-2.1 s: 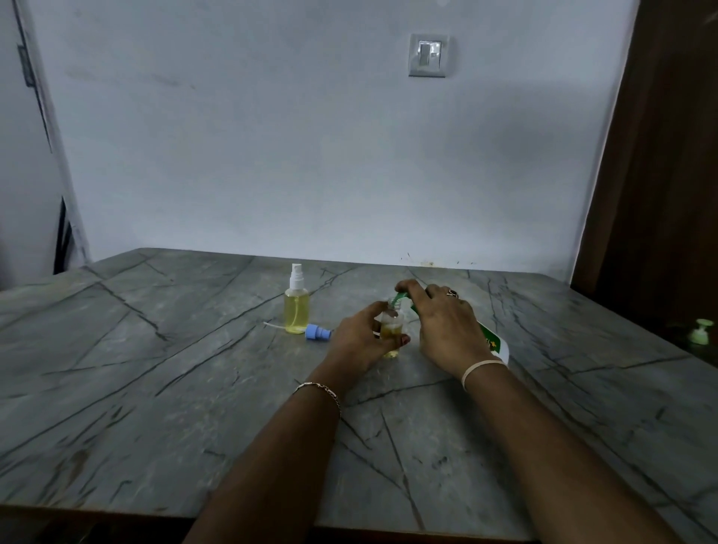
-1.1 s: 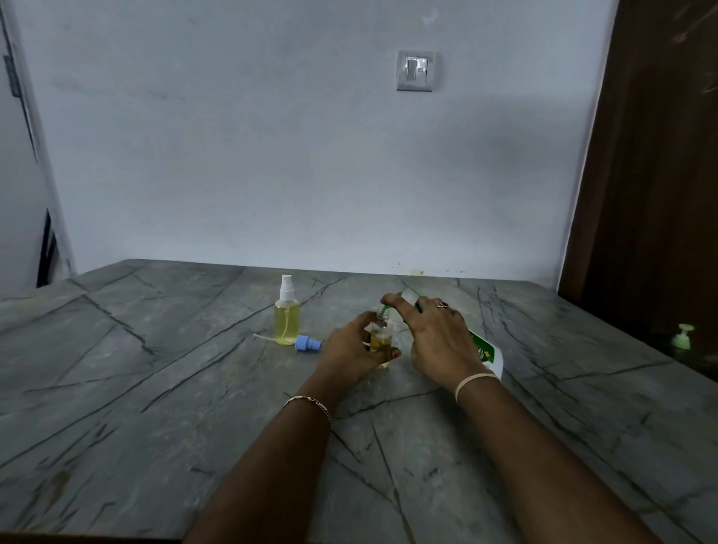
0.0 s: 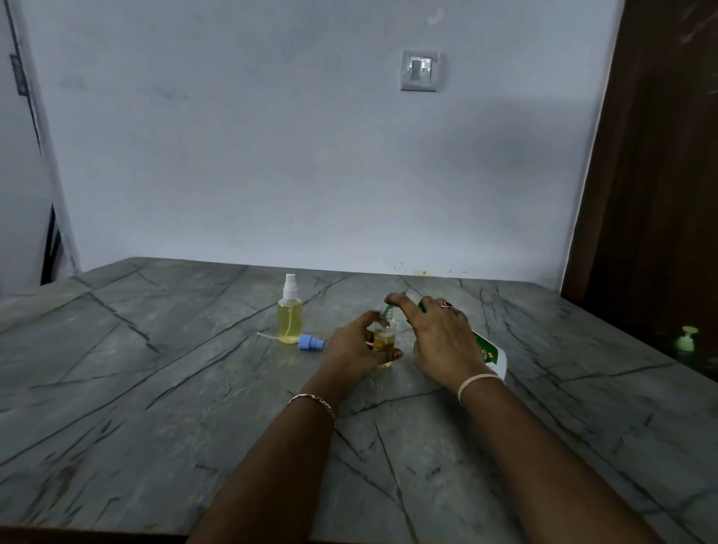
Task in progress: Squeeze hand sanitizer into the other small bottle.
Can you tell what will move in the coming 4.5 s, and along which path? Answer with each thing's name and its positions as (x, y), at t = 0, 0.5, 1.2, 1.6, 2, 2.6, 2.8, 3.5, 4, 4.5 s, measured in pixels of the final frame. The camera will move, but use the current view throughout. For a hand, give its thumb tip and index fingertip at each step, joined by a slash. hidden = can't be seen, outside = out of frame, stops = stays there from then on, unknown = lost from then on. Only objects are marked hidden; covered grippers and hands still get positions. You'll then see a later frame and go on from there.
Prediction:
left hand: (404, 351)/(388, 317) (405, 351)/(387, 317) (404, 348)/(384, 312) (404, 349)/(385, 313) (403, 355)/(386, 337) (401, 354)/(386, 339) (404, 350)/(386, 337) (406, 344)/(386, 334) (405, 340)/(385, 332) (405, 340)/(385, 328)

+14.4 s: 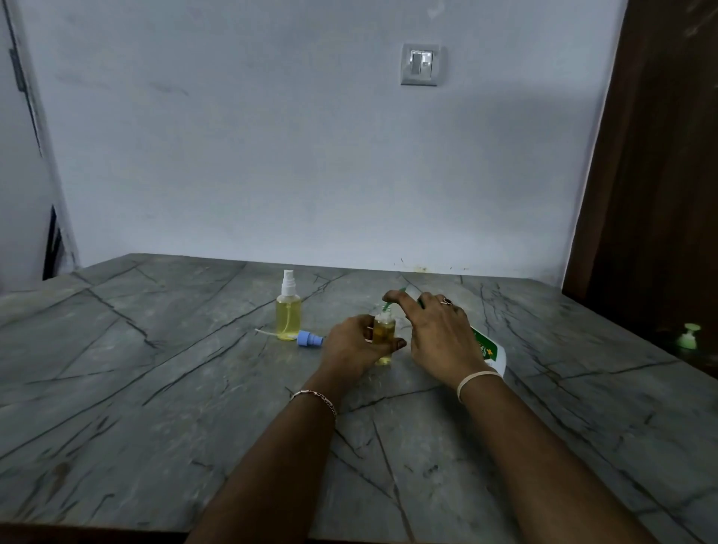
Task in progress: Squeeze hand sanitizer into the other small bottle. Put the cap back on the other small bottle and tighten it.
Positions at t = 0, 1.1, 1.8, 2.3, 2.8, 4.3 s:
white sanitizer bottle with green pump: (480, 344) (480, 344) (480, 343) (451, 316) (461, 322) (466, 318)
small clear bottle of yellow liquid: (384, 339) (383, 339) (384, 338) (383, 336) (382, 337) (331, 350)
left hand: (405, 337)/(383, 322) (404, 338)/(384, 322) (406, 340)/(385, 323) (402, 345)/(384, 326) (399, 347)/(378, 321) (351, 363)/(330, 341)
right hand: (411, 329)/(389, 286) (410, 330)/(389, 286) (411, 326)/(395, 271) (427, 298)/(454, 243) (436, 288)/(479, 250) (357, 326)/(356, 319)

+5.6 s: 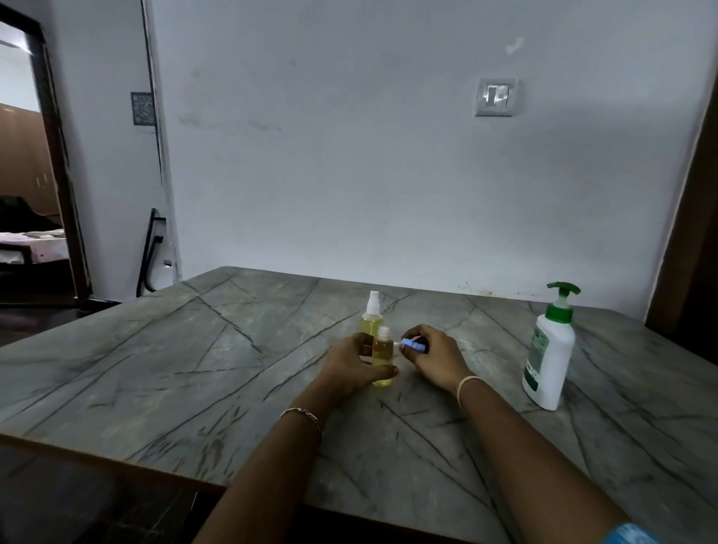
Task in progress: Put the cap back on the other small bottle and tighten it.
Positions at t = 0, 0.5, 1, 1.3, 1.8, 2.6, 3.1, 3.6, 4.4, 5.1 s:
small clear bottle of yellow liquid: (383, 358) (400, 358) (432, 351) stops
blue spray cap with tube: (414, 344) (479, 332) (504, 309) (504, 300) (471, 288) (457, 296) (438, 320) stops
left hand: (400, 370)/(380, 341) (415, 365)/(392, 342) (445, 359)/(425, 338) (445, 363)/(428, 342) (446, 364)/(431, 341) stops
right hand: (400, 347)/(403, 340) (459, 327)/(460, 327) (489, 304)/(484, 315) (492, 294)/(484, 306) (458, 285)/(462, 296) (444, 295)/(453, 306) (434, 319)/(427, 321) (424, 326)/(442, 332) (453, 320)/(440, 313) (461, 322)/(449, 311)

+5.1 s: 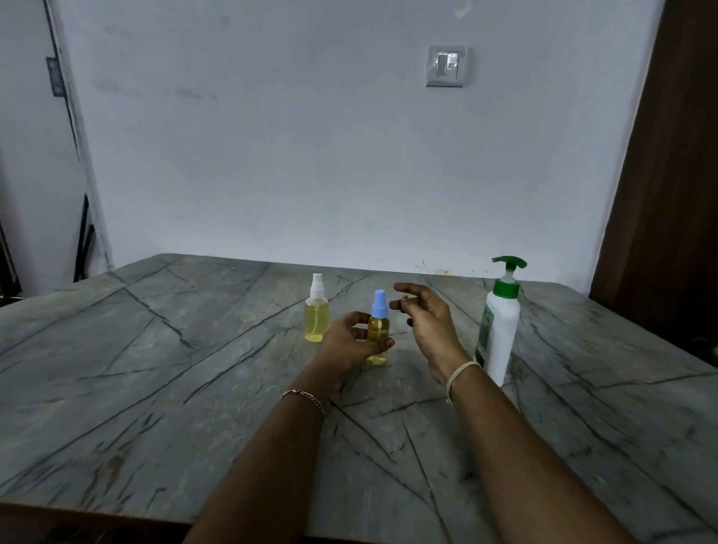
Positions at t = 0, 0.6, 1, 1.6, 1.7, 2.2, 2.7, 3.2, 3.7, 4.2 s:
left hand: (395, 343)/(376, 319) (395, 345)/(379, 320) (395, 345)/(379, 322) (392, 346)/(378, 324) (390, 347)/(376, 324) (390, 346)/(376, 326) (402, 342)/(377, 321) (402, 347)/(382, 325) (398, 348)/(386, 332) (396, 343)/(376, 318)
right hand: (406, 301)/(394, 289) (391, 308)/(386, 291) (377, 310)/(382, 291) (375, 308)/(380, 294) (373, 307)/(377, 295) (372, 304)/(380, 298) (384, 310)/(382, 297) (384, 313)/(381, 297) (376, 310)/(380, 293) (380, 322)/(389, 294)

